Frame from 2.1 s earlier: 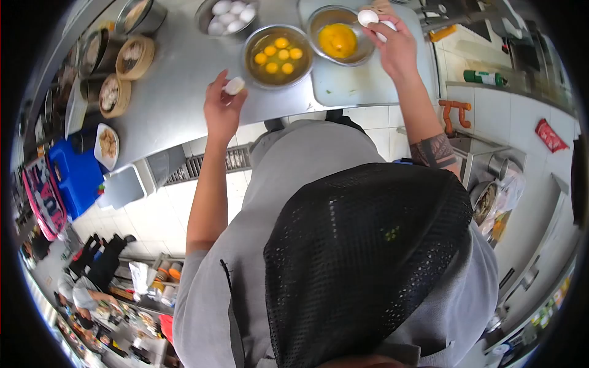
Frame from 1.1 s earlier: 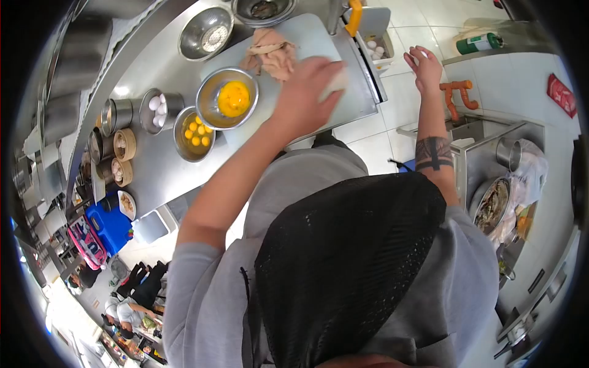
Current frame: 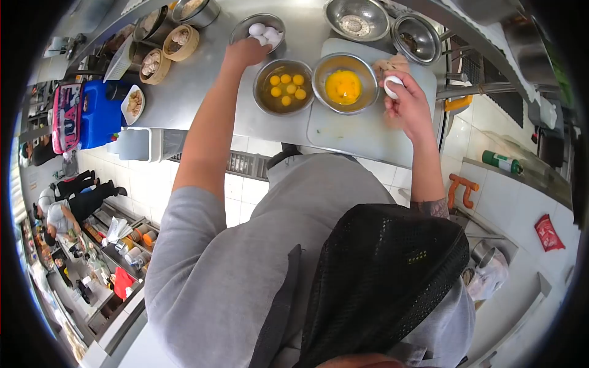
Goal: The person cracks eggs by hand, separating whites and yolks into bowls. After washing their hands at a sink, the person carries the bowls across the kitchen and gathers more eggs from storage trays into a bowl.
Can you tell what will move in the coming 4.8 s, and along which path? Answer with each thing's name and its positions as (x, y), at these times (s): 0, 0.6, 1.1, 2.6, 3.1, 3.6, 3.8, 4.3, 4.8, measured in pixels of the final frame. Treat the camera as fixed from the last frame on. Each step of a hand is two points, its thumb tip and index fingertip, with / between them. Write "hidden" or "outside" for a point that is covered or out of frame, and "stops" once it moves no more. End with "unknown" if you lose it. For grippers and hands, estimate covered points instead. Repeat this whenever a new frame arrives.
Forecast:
white egg: (393, 86) (299, 49) (289, 67) (340, 71) (368, 79) (371, 77) (382, 74) (393, 93) (460, 139)
white egg: hidden (274, 67) (270, 75) (319, 69) (354, 75) (359, 66) (370, 64) (379, 76) (461, 122)
left hand: (267, 45)/(253, 47) (278, 77)/(283, 62) (274, 84)/(275, 66) (316, 65)/(317, 65) (347, 82)/(353, 70) (347, 70)/(358, 59) (353, 53)/(359, 45) (376, 66)/(376, 63) (428, 102)/(430, 91)
right hand: (388, 84)/(386, 76) (281, 51)/(297, 38) (280, 61)/(289, 55) (325, 67)/(335, 63) (355, 84)/(364, 73) (368, 79)/(369, 69) (375, 73)/(378, 64) (386, 84)/(396, 80) (463, 131)/(466, 133)

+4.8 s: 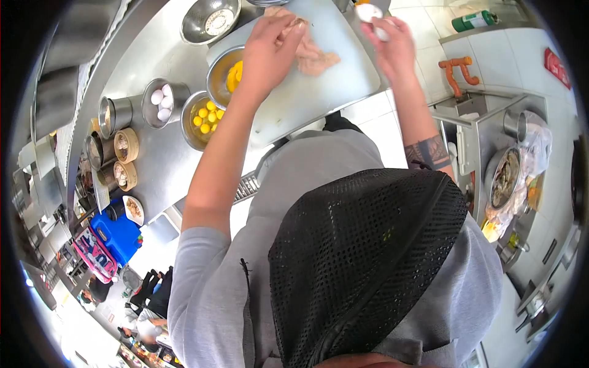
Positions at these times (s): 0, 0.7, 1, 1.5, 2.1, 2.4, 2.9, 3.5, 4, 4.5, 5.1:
white egg: (383, 30) (390, 21) (307, 47) (167, 113) (169, 115) (184, 116) (191, 115) (193, 118) (184, 110) (187, 90) (362, 32)
white egg: hidden hidden hidden (163, 118) (172, 134) (180, 130) (187, 126) (190, 123) (176, 118) (178, 103) (341, 26)
left hand: (299, 32)/(294, 19) (161, 109)/(149, 101) (158, 101)/(154, 94) (166, 127)/(165, 109) (175, 140)/(171, 124) (183, 137)/(179, 122) (191, 131)/(188, 119) (194, 129)/(191, 115) (177, 125)/(174, 111) (164, 108)/(168, 98) (267, 43)/(275, 38)
right hand: (376, 20)/(385, 19) (385, 9)/(385, 9) (294, 35)/(300, 32) (161, 124)/(162, 103) (164, 123)/(164, 108) (183, 134)/(180, 116) (192, 129)/(188, 120) (196, 123)/(186, 119) (187, 113)/(176, 113) (186, 102)/(180, 93) (349, 32)/(350, 23)

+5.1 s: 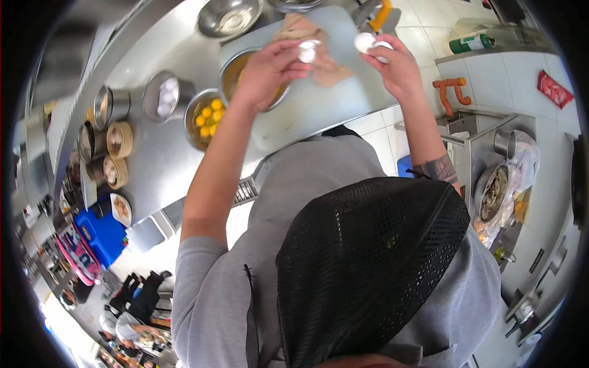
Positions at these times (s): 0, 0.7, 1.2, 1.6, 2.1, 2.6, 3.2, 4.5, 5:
white egg: (383, 51) (434, 59) (268, 89) hidden hidden hidden (206, 122) (201, 126) (185, 98)
white egg: (364, 42) (418, 54) (256, 109) (207, 126) (212, 123) (214, 129) (205, 137) (192, 132) (172, 99)
left hand: (295, 49)/(301, 44) (413, 47)/(411, 45) (247, 109)/(248, 99) (191, 164)/(195, 157) (189, 179)/(193, 172) unknown
right hand: (372, 49)/(373, 41) (424, 59)/(426, 50) (258, 101)/(260, 96) (207, 119)/(209, 116) (210, 117)/(213, 114) (214, 124)/(212, 122) (203, 131)/(203, 126) (190, 131)/(192, 127) (170, 95)/(170, 92)

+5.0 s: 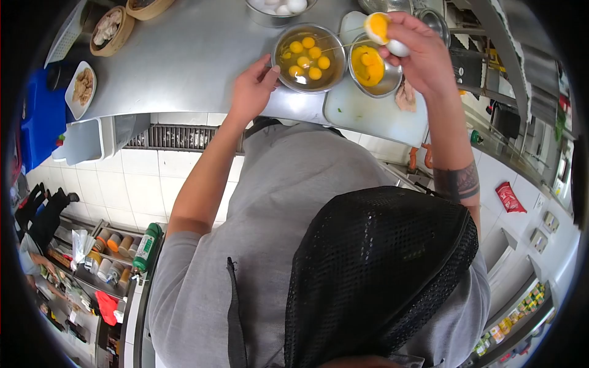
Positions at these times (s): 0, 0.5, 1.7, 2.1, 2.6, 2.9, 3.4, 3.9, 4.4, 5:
white egg: (398, 47) hidden hidden (460, 119) (457, 120) (408, 62) (375, 47) (355, 65) (336, 61) (335, 59)
white egg: hidden hidden hidden hidden hidden (328, 17) (317, 54) (330, 64) (319, 60) (318, 51)
left hand: (276, 69)/(273, 57) (284, 66)/(278, 56) (344, 69)/(340, 58) (337, 31)/(328, 20) outside (334, 20)/(329, 17) (321, 68)/(323, 43) (328, 76)/(325, 55) (320, 70)/(321, 52) (306, 56)/(321, 43)
right hand: (389, 27)/(381, 20) (396, 57)/(397, 55) (478, 125)/(477, 124) (464, 109)/(459, 112) (465, 115)/(458, 108) (398, 61)/(401, 49) (364, 45)/(368, 30) (339, 74)/(340, 60) (325, 67)/(327, 56) (335, 64)/(329, 49)

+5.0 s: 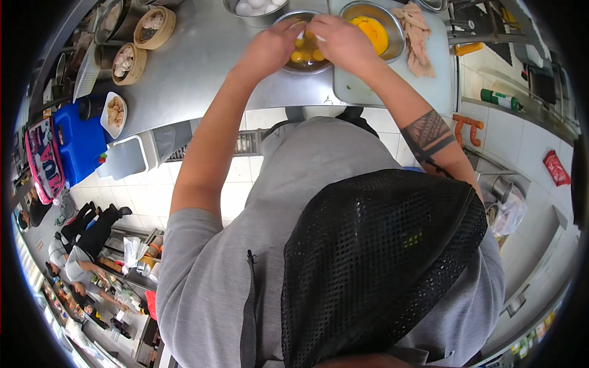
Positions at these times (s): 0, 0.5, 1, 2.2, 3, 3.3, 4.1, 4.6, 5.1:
white egg: (320, 37) (388, 15) (508, 92) (450, 78) (360, 22) (332, 14) (324, 27) (314, 29) (323, 22)
white egg: (301, 34) (363, 2) (464, 55) hidden hidden hidden hidden hidden hidden
white egg: hidden hidden hidden outside (304, 6) (302, 19) (304, 32) (299, 33) (289, 15)
left hand: (292, 41)/(302, 26) (350, 9)/outside (463, 54)/(461, 41) outside (311, 7)/outside (294, 21)/(297, 18) (303, 40)/(303, 33) (306, 41)/(298, 29) (289, 24)/(289, 6)
right hand: (322, 42)/(311, 30) (375, 7)/outside (502, 81)/(505, 80) (452, 65)/(450, 63) (341, 27)/(344, 17) (312, 25)/(308, 12) (310, 38)/(306, 30) (305, 37)/(302, 26) (323, 23)/(315, 14)

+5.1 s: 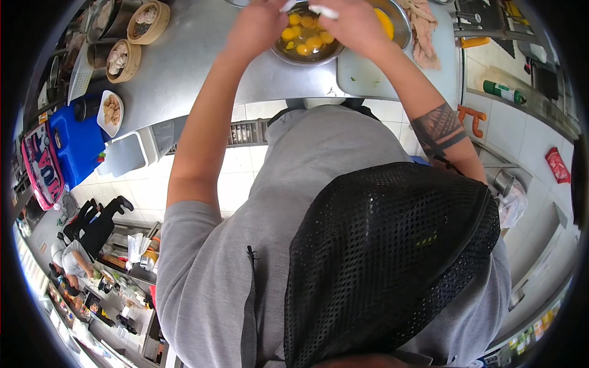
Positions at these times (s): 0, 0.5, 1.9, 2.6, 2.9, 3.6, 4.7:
white egg: (327, 12) (395, 19) (446, 54) (388, 45) (331, 21) (311, 23) (312, 23)
white egg: (290, 5) (374, 2) hidden hidden hidden hidden hidden
left hand: (290, 14)/outside (367, 11)/outside outside outside (328, 34)/(327, 17) (311, 31)/(307, 19) (313, 32)/(309, 23)
right hand: (328, 13)/(319, 4) (390, 7)/(384, 2) (437, 52)/(444, 46) (402, 43)/(385, 34) (335, 26)/(326, 14) (316, 32)/(309, 17) (316, 31)/(310, 20)

